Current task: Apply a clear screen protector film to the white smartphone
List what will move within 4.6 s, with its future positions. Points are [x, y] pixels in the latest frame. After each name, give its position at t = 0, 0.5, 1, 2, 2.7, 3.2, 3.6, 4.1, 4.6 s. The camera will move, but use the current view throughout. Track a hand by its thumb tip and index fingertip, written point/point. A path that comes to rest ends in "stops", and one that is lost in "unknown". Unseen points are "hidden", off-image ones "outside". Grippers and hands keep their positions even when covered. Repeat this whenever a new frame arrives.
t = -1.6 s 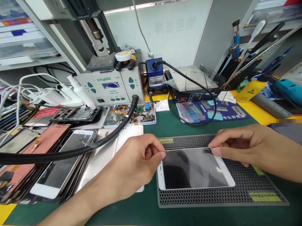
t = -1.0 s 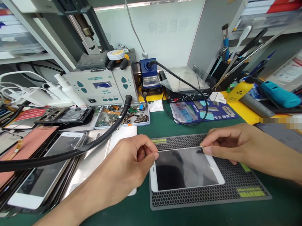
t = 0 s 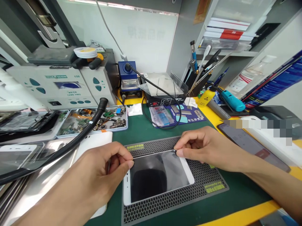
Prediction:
left hand: [131, 159]/[128, 170] [134, 160]/[129, 169] [133, 162]/[129, 169] [134, 163]/[129, 169] [133, 163]/[129, 169] [134, 159]/[130, 167] [128, 160]/[125, 167] [128, 158]/[123, 166] [137, 170]/[132, 162]
right hand: [176, 152]/[176, 154] [175, 155]/[176, 154] [173, 151]/[176, 153] [174, 154]/[175, 154] [172, 153]/[174, 155] [174, 151]/[174, 155] [178, 150]/[175, 155] [177, 149]/[179, 156] [179, 147]/[173, 145]

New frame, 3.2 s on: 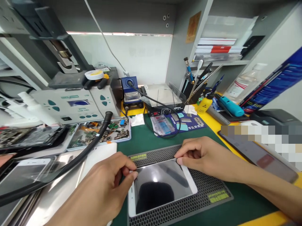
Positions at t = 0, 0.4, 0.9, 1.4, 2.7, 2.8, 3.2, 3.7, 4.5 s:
white smartphone: [161, 186] [161, 186] [161, 186] [161, 186] [164, 162] [153, 161] [123, 154] [81, 133] [69, 135]
clear screen protector film: [160, 185] [163, 185] [162, 185] [164, 186] [165, 165] [153, 163] [122, 155] [80, 133] [68, 135]
white cleaning wipe: [137, 120] [137, 120] [137, 120] [137, 120] [137, 120] [137, 120] [137, 120] [137, 120] [134, 114]
left hand: [140, 169]/[137, 177] [134, 170]/[132, 177] [134, 168]/[130, 176] [142, 180]/[138, 172] [176, 178]/[163, 140] [162, 175]/[150, 136] [123, 152]/[130, 132] [51, 121]/[88, 115] [36, 120]/[79, 114]
right hand: [178, 160]/[178, 164] [181, 159]/[179, 165] [180, 158]/[183, 165] [182, 157]/[176, 154] [151, 166]/[149, 151] [159, 128]/[153, 144] [201, 102]/[200, 99] [214, 88]/[213, 100] [129, 124]/[130, 116]

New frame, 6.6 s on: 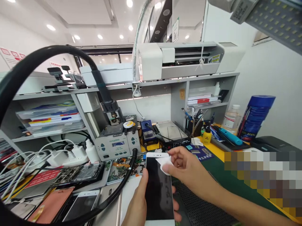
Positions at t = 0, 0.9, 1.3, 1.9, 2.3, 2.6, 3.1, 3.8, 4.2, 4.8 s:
white smartphone: [159, 190] [160, 190] [159, 190] [161, 191] [162, 194] [161, 194] [161, 197] [163, 200] [167, 201] [169, 204]
clear screen protector film: [159, 190] [160, 190] [159, 190] [161, 191] [162, 194] [161, 194] [161, 197] [163, 200] [167, 201] [169, 204]
white cleaning wipe: [165, 164] [167, 174] [167, 164] [166, 166] [170, 160] [173, 154] [167, 171] [169, 171] [170, 163] [171, 164]
left hand: [148, 168]/[175, 192] [147, 167]/[176, 192] [150, 170]/[175, 191] [151, 170]/[175, 185] [149, 169]/[178, 185] [148, 170]/[179, 189] [152, 172]/[177, 196] [152, 170]/[181, 190] [152, 170]/[182, 189] [154, 172]/[179, 185]
right hand: [162, 166]/[167, 160] [164, 187]/[165, 172] [161, 173]/[163, 174] [160, 174]/[162, 176] [163, 166]/[166, 174] [165, 159]/[168, 162] [166, 172]/[164, 154] [164, 182]/[169, 179] [163, 170]/[173, 178] [164, 173]/[174, 179]

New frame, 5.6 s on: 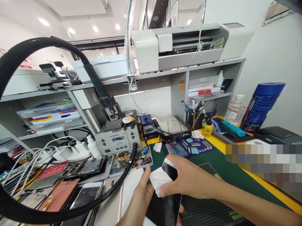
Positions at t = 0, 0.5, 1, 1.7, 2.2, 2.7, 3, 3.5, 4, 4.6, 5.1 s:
white smartphone: [165, 198] [167, 194] [159, 188] [157, 184] [155, 184] [151, 180] [148, 177] [152, 178] stops
clear screen protector film: [165, 198] [167, 194] [159, 188] [157, 184] [155, 184] [151, 180] [148, 177] [152, 178] stops
white cleaning wipe: [160, 180] [169, 153] [173, 170] [168, 160] [168, 166] [166, 168] [164, 187] [160, 183] [161, 173] [159, 186] [158, 180]
left hand: [150, 163]/[166, 162] [152, 164]/[167, 163] [146, 162]/[169, 166] [142, 163]/[176, 192] [144, 163]/[170, 181] [145, 163]/[155, 162] [143, 161]/[154, 159] [144, 161]/[159, 160] stops
right hand: [161, 197]/[166, 174] [161, 162]/[183, 167] [168, 167]/[192, 194] [162, 166]/[166, 165] [161, 172]/[172, 183] [160, 171]/[173, 185] [161, 199]/[171, 196] [155, 195]/[160, 186] [155, 177]/[159, 184] [153, 201]/[161, 187] [153, 187]/[162, 186]

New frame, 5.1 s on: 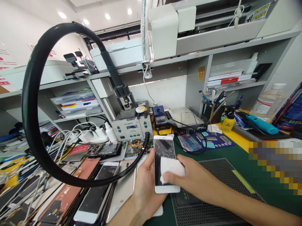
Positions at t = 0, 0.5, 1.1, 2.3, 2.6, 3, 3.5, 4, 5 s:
white smartphone: [166, 164] [169, 166] [168, 164] [169, 167] [175, 175] [177, 176] [171, 170] [163, 165] [168, 169]
clear screen protector film: [166, 164] [169, 166] [168, 164] [169, 167] [175, 175] [177, 176] [171, 170] [163, 165] [168, 169]
white cleaning wipe: [171, 168] [169, 170] [169, 171] [170, 167] [174, 151] [176, 145] [184, 146] [177, 167] [183, 152]
left hand: [158, 149]/[175, 150] [158, 149]/[177, 151] [154, 147]/[175, 148] [154, 149]/[176, 150] [159, 151]/[185, 157] [159, 151]/[187, 159] [163, 151]/[183, 161] [156, 149]/[168, 152] [159, 151]/[174, 155]
right hand: [165, 174]/[174, 173] [163, 179]/[162, 166] [162, 181]/[161, 164] [162, 176]/[165, 159] [165, 153]/[171, 150] [166, 144]/[174, 154] [174, 143]/[176, 154] [172, 175]/[181, 182] [174, 153]/[178, 155]

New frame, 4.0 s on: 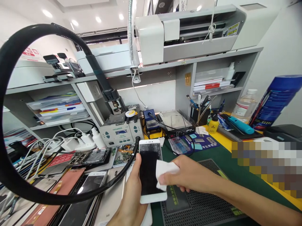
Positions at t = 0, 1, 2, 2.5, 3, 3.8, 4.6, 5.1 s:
white smartphone: [151, 171] [157, 174] [150, 162] [169, 164] [156, 154] [175, 185] [166, 171] [166, 170]
clear screen protector film: [151, 171] [157, 174] [150, 162] [169, 164] [156, 154] [175, 185] [166, 171] [166, 170]
white cleaning wipe: [166, 172] [171, 156] [177, 184] [179, 169] [180, 155] [227, 189] hidden hidden
left hand: [144, 154]/[157, 156] [148, 157]/[163, 160] [146, 152]/[153, 149] [166, 169]/[166, 168] [159, 162]/[156, 152] [173, 188]/[172, 182] [158, 164]/[158, 164] [160, 166]/[159, 167]
right hand: [160, 181]/[169, 187] [162, 157]/[166, 159] [159, 168]/[165, 183] [172, 144]/[175, 150] [170, 149]/[178, 150] [187, 169]/[182, 157] [185, 168]/[176, 162] [186, 166]/[178, 164]

